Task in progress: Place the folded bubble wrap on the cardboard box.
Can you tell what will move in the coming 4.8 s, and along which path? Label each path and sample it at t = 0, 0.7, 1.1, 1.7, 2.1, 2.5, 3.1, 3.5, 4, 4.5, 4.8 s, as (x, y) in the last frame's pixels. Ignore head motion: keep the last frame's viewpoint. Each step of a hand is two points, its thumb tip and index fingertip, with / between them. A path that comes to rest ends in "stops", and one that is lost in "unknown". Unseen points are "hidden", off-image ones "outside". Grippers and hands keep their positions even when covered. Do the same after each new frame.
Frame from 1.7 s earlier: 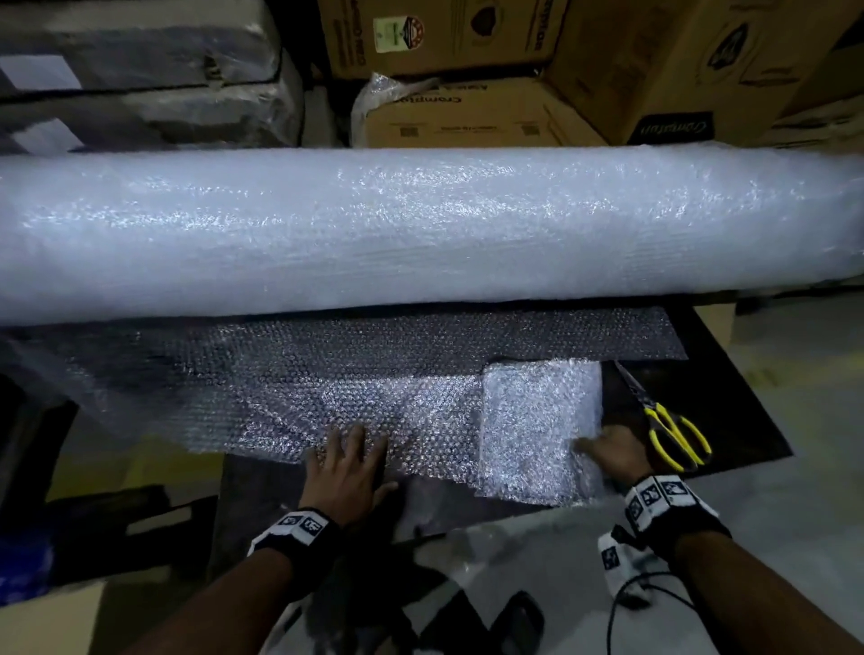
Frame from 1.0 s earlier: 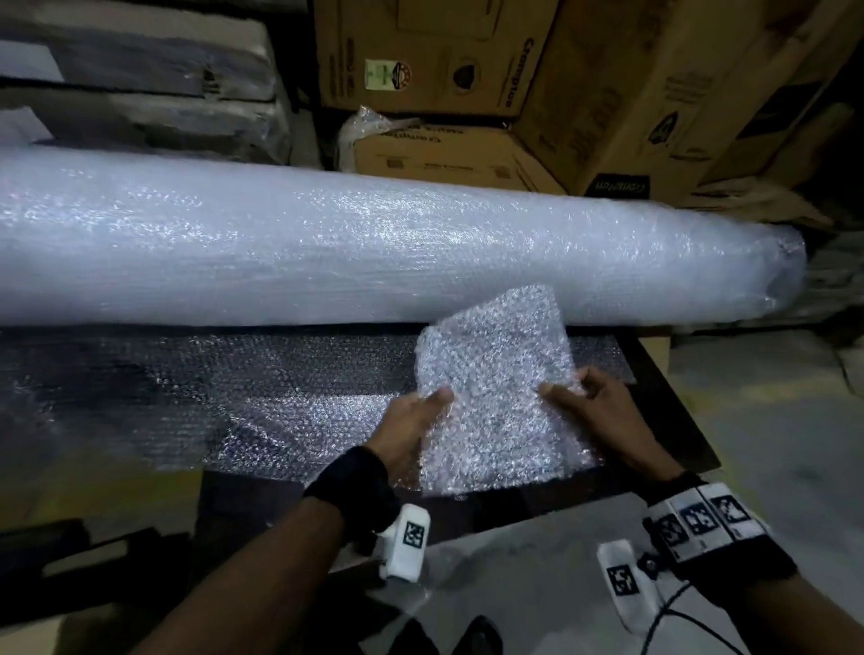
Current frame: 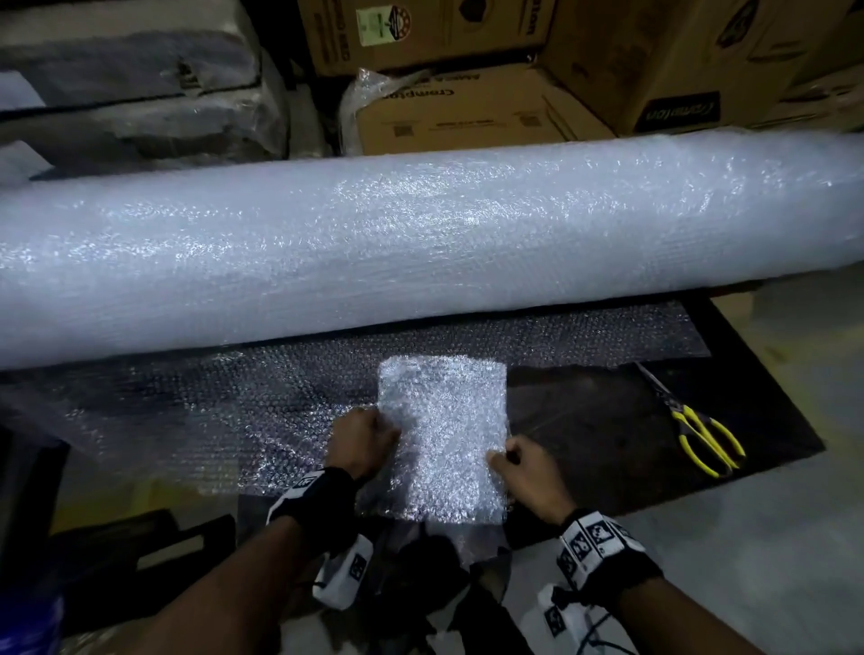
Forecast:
left hand: (394, 430)/(380, 439) (399, 424)/(379, 428) (399, 422)/(377, 428) (397, 428)/(378, 429) (396, 432)/(377, 435) (417, 424)/(389, 378) (429, 445)/(385, 369) (428, 488)/(411, 402) (321, 500)/(281, 453) (339, 557)/(329, 505) (381, 550)/(373, 485)
right hand: (488, 453)/(502, 464) (498, 443)/(504, 442) (496, 444)/(504, 444) (496, 448)/(506, 448) (496, 451)/(505, 453) (494, 431)/(513, 442) (472, 442)/(470, 383) (472, 439)/(472, 386) (453, 475)/(443, 429) (445, 485)/(438, 452) (454, 483)/(451, 456)

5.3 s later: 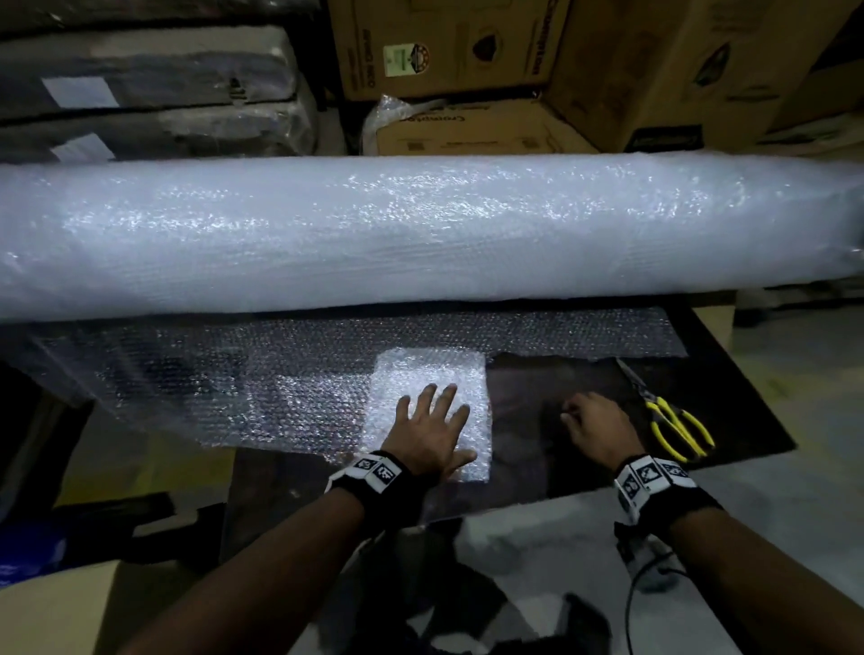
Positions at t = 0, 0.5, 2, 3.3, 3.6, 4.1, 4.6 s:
yellow-handled scissors: (661, 411) (658, 411) (550, 367) (552, 342) (543, 346) (535, 343) (533, 344)
left hand: (471, 453)/(461, 405) (598, 448)/(572, 408) (534, 343)/(538, 372) (502, 377)/(481, 369) (505, 384)/(483, 369) (512, 384)/(484, 368) (518, 377)/(485, 366)
right hand: (566, 419)/(570, 417) (682, 430)/(693, 417) (577, 385)/(572, 371) (551, 335)/(568, 367) (541, 350)/(568, 363) (528, 347)/(560, 362) (528, 358)/(556, 356)

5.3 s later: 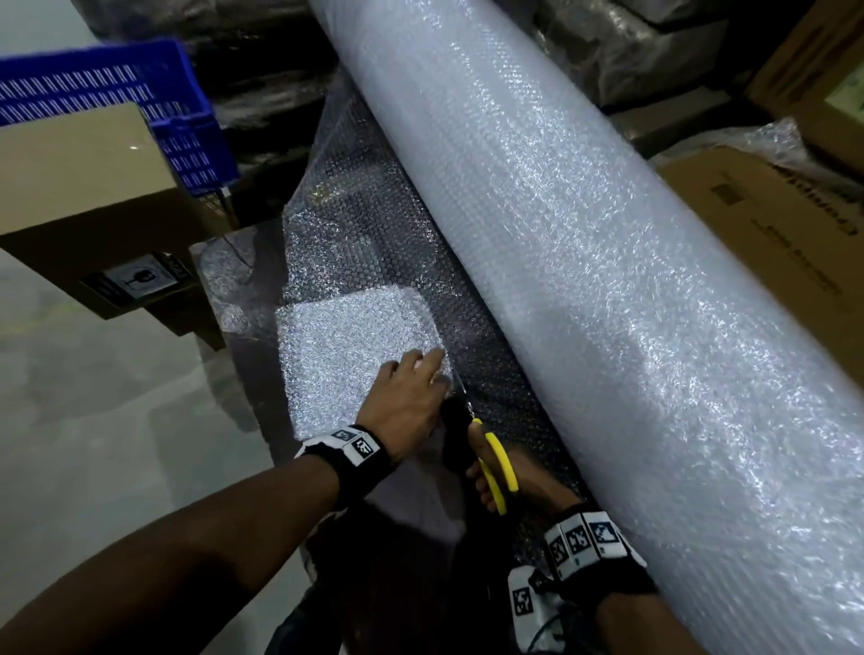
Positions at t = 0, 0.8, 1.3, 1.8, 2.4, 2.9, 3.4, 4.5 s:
yellow-handled scissors: (482, 436) (474, 419) (477, 411) (477, 411) (479, 414) (482, 414) (474, 405) (468, 388)
left hand: (436, 407)/(436, 386) (429, 381)/(429, 360) (426, 370)/(428, 354) (424, 377)/(429, 349) (427, 392)/(429, 361) (430, 403)/(435, 372) (420, 415)/(433, 382) (412, 385)/(420, 337)
right hand: (463, 422)/(469, 477) (457, 402)/(464, 461) (457, 400)/(470, 453) (463, 391)/(469, 455) (467, 399)/(466, 461) (466, 403)/(477, 448) (456, 393)/(467, 444) (448, 378)/(459, 429)

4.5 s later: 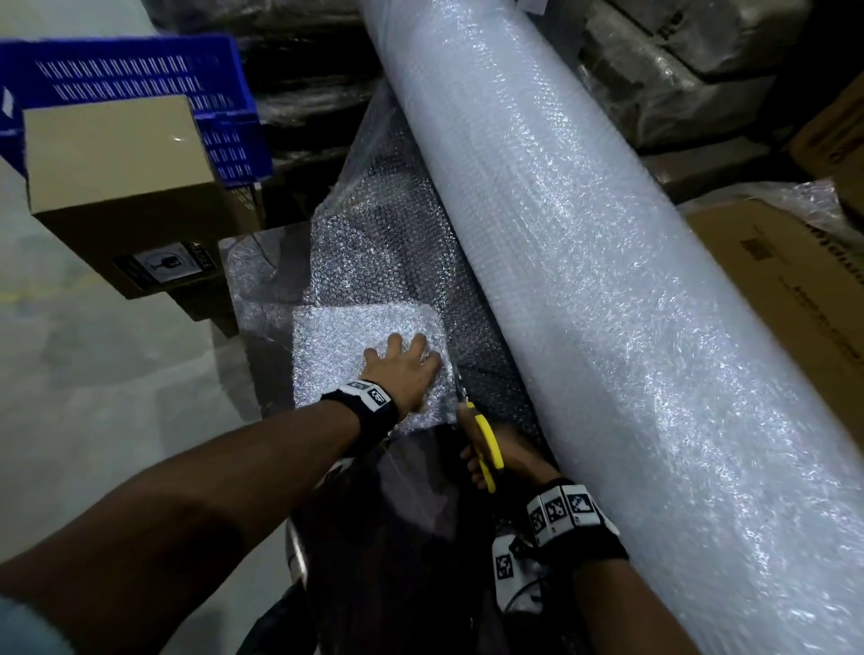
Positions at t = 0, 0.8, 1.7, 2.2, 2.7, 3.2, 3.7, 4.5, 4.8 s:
yellow-handled scissors: (474, 415) (467, 419) (474, 408) (473, 406) (474, 401) (471, 398) (461, 380) (458, 358) (455, 350)
left hand: (418, 404)/(432, 356) (416, 405)/(429, 357) (416, 400)/(429, 355) (422, 437)/(425, 396) (423, 410)/(418, 407) (422, 411)/(420, 403) (427, 406)/(428, 393) stops
right hand: (455, 403)/(461, 455) (455, 444)/(457, 456) (464, 399)/(464, 446) (459, 402)/(468, 443) (463, 386)/(462, 442) (458, 387)/(461, 433) (447, 368)/(451, 411) (443, 345)/(452, 386) (432, 334)/(450, 381)

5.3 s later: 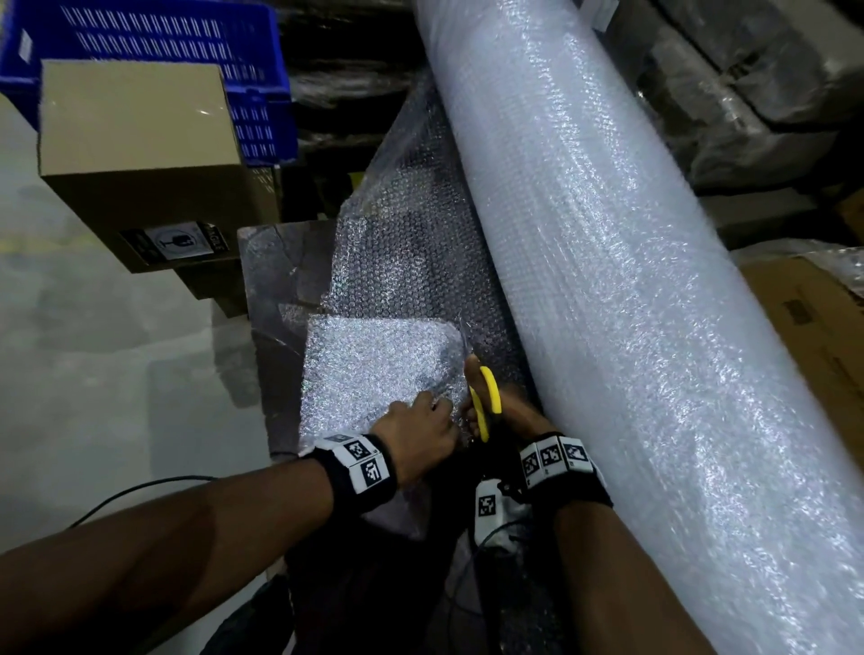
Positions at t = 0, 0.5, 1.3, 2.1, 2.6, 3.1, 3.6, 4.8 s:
yellow-handled scissors: (477, 371) (474, 362) (499, 412) (422, 417) (278, 383) (178, 298) (210, 295) (251, 284)
left hand: (441, 432)/(444, 418) (446, 427)/(441, 417) (425, 449)/(431, 423) (330, 307)/(348, 298) (307, 275)/(327, 269) (281, 260)/(310, 260) (329, 280)/(353, 284) (341, 274)/(360, 286)
right hand: (462, 356)/(466, 405) (460, 348)/(466, 395) (455, 417)/(474, 436) (396, 435)/(380, 467) (254, 380)/(217, 407) (155, 266)/(157, 306) (227, 293)/(186, 279) (251, 254)/(234, 282)

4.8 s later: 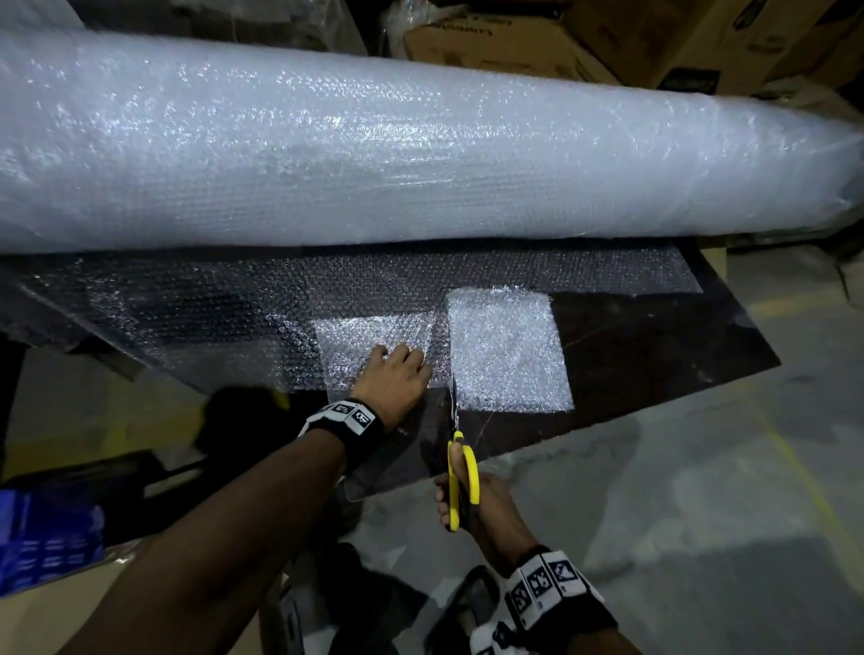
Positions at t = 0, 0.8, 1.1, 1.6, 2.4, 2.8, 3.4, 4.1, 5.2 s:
yellow-handled scissors: (459, 450) (464, 443) (461, 436) (460, 427) (466, 426) (467, 425) (469, 421) (468, 406) (466, 381)
left hand: (416, 378)/(421, 364) (419, 425)/(420, 392) (423, 419)/(426, 383) (420, 405)/(427, 383) (424, 386)/(424, 366) (431, 391)/(426, 382) stops
right hand: (442, 444)/(433, 485) (448, 433)/(443, 483) (445, 429)/(443, 480) (441, 420)/(445, 467) (453, 413)/(444, 470) (453, 412)/(444, 467) (447, 407)/(452, 462) (446, 394)/(456, 451) (450, 361)/(451, 422)

